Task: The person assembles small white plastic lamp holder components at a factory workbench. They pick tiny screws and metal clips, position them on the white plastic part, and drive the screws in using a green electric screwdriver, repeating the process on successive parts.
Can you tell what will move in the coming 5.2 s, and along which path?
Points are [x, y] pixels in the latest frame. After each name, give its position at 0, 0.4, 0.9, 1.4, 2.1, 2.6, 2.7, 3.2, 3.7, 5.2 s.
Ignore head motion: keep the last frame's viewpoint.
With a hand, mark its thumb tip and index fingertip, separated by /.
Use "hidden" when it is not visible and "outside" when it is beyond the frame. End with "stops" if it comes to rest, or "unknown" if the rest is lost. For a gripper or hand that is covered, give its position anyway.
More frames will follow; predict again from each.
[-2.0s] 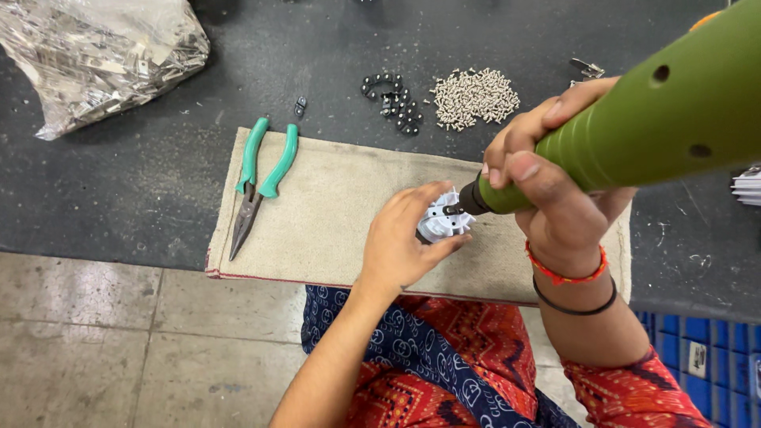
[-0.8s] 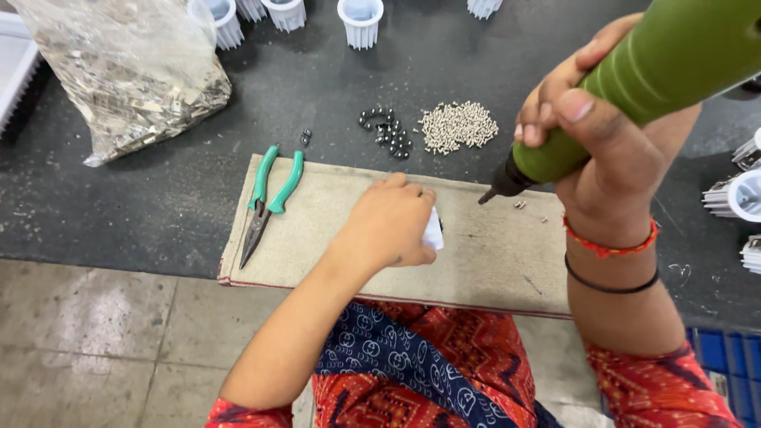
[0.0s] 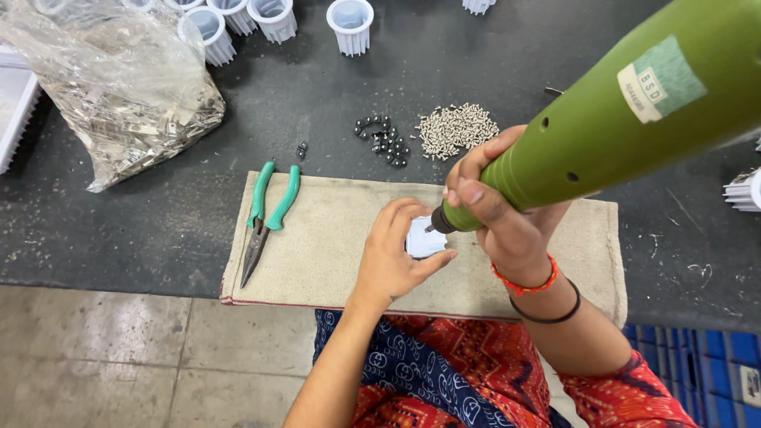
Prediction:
green electric screwdriver: [618, 119] [606, 116] [552, 75] [563, 32] [522, 52] stops
metal spring clip: hidden hidden hidden hidden [547, 94] [470, 232] [468, 230] [453, 218] [434, 228] [437, 230]
left hand: [452, 254]/[425, 211] [455, 254]/[426, 209] [454, 257]/[423, 200] [442, 258]/[407, 195] [440, 255]/[412, 196] [442, 253]/[409, 194] [444, 253]/[409, 193] [443, 251]/[408, 194] [445, 252]/[414, 194] [448, 236]/[433, 193]
right hand: [468, 185]/[488, 155] [466, 188]/[489, 157] [448, 183]/[456, 140] [470, 223]/[471, 187] [548, 125]/[541, 116] [479, 247]/[480, 233] [478, 252]/[481, 238] [461, 239]/[466, 217] [439, 243]/[439, 223] [483, 148]/[480, 135]

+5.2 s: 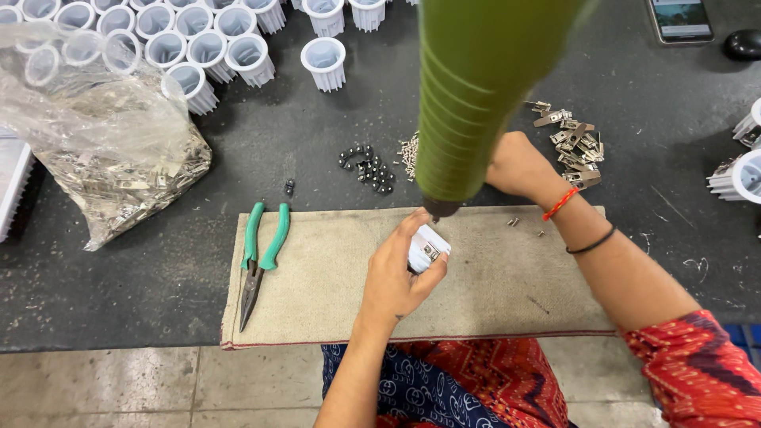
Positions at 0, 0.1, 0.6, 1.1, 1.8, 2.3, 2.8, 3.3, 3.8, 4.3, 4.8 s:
green electric screwdriver: [476, 77] [476, 77] [476, 77] [476, 77] [476, 77] [476, 77] [476, 77] [476, 77] [476, 77] [556, 101] [589, 161]
tiny silver screw: hidden hidden hidden [465, 169] [465, 170] [452, 208] [437, 251] stops
right hand: [468, 163]/[464, 151] [467, 163]/[462, 142] [465, 164]/[463, 146] [472, 173]/[469, 169] [467, 176]/[467, 170] [444, 261]/[438, 252] [442, 251]/[436, 233] [445, 246]/[446, 240] [515, 123]/[515, 115] [465, 144]/[483, 117] [504, 190]/[517, 171]

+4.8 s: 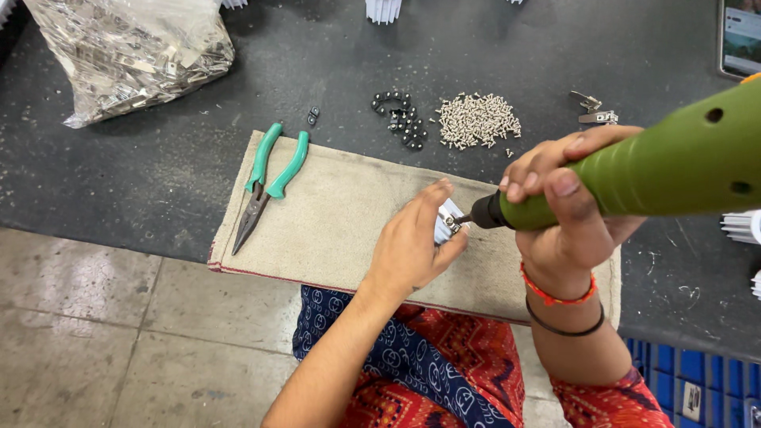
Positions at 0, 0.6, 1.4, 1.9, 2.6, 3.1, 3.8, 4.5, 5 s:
green electric screwdriver: [660, 164] [655, 175] [664, 214] [662, 63] [703, 85] [663, 145] [655, 186] [648, 109] [648, 44]
metal spring clip: [452, 222] [454, 224] [459, 228] [434, 234] hidden hidden hidden hidden hidden
left hand: [464, 231]/[446, 186] [466, 232]/[448, 186] [474, 235]/[454, 192] [460, 242]/[435, 210] [456, 239]/[431, 206] [462, 235]/[436, 185] stops
right hand: [563, 172]/[577, 157] [546, 176]/[568, 161] [543, 190]/[574, 174] [536, 154]/[544, 123] [560, 156]/[577, 134] [518, 188]/[541, 158] [532, 198]/[555, 170] [516, 174]/[533, 142] [487, 174]/[501, 129]

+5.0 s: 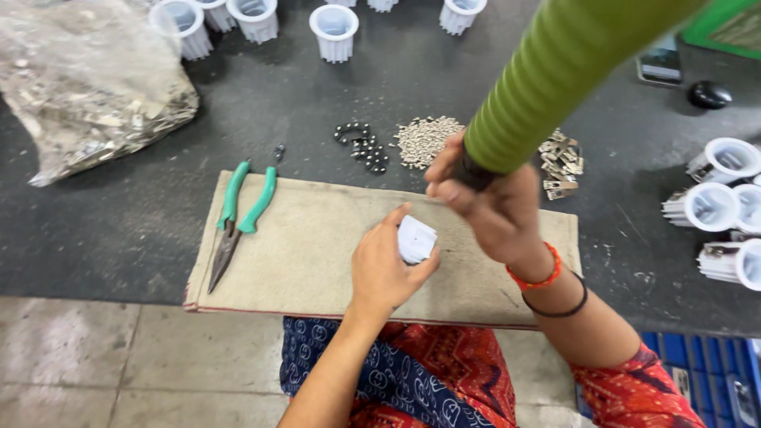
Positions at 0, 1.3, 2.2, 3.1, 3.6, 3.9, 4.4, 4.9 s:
green electric screwdriver: [559, 65] [441, 51] stops
metal spring clip: hidden [410, 231] [416, 242] [416, 254] [413, 250] [411, 246] [416, 238] [418, 244]
tiny silver screw: hidden hidden hidden [462, 170] [435, 243] [417, 252] [419, 248] [421, 245]
right hand: [442, 189]/[449, 147] [420, 237]/[427, 234] [468, 167]/[471, 159] [466, 177]/[471, 171] [442, 249]/[442, 236] [427, 259]/[421, 246] [432, 256]/[424, 246] [427, 246]/[426, 234]

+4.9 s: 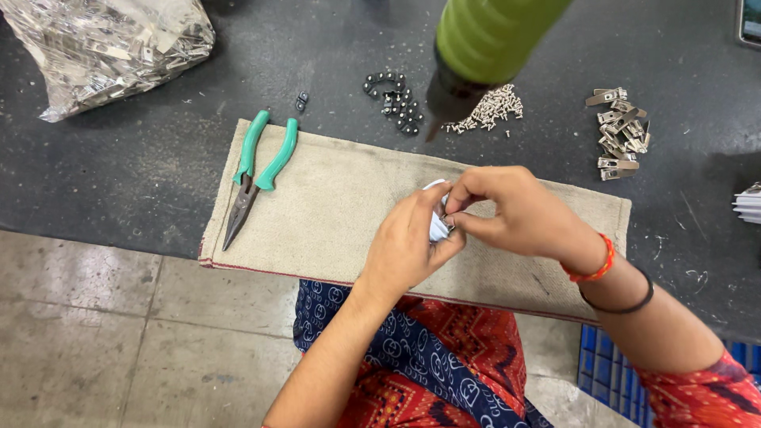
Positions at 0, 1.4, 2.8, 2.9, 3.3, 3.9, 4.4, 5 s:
green electric screwdriver: [490, 33] [677, 133] [668, 235] [664, 239] [671, 221] outside outside outside
white plastic lamp holder: [439, 219] [446, 211] [443, 208] [443, 207] [444, 206] [445, 209] [438, 210] [475, 239]
left hand: [461, 231]/[446, 182] [468, 217]/[443, 176] [477, 228]/[451, 182] [478, 231]/[452, 184] [478, 229]/[452, 184] [475, 224]/[439, 172] [452, 224]/[437, 174] [434, 260]/[415, 212]
right hand: [456, 219]/[455, 207] [614, 135]/[652, 95] [564, 211]/[604, 185] [563, 217]/[603, 191] [559, 206]/[597, 171] [501, 176]/[516, 128] [447, 222]/[455, 204] [451, 257]/[464, 208]

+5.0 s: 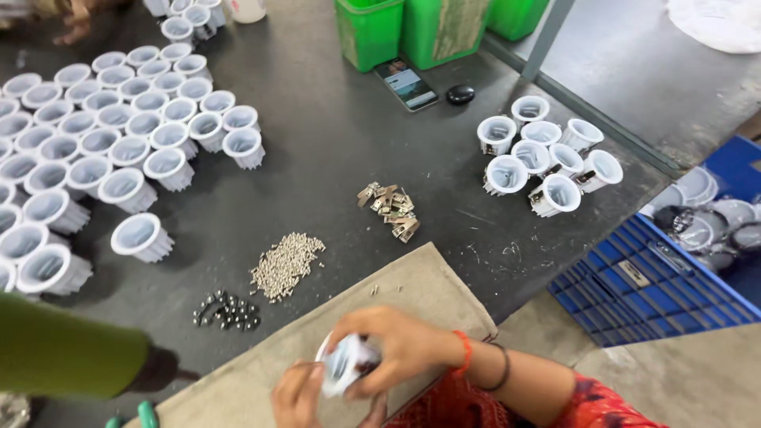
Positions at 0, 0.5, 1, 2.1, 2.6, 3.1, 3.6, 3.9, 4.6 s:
green electric screwdriver: [65, 354] [65, 354] [65, 354] [65, 354] [239, 220] [361, 166] [377, 184] [388, 191] [379, 180]
white plastic lamp holder: [347, 364] [518, 203] [514, 199] stops
white plastic lamp holder: [143, 238] [143, 238] hidden [294, 375] [300, 361] stops
left hand: [362, 389]/[306, 372] [310, 388]/[270, 381] [210, 291]/[181, 271] [284, 391]/[268, 354] [335, 351]/[284, 331] [346, 354]/[295, 334] stops
right hand: [355, 386]/[335, 340] [508, 219]/[521, 212] [475, 236]/[489, 225] [408, 287]/[412, 276] [145, 258]/[143, 229] [284, 290]/[287, 265] [292, 304]/[294, 269] [299, 303]/[304, 279] [291, 301]/[296, 277]

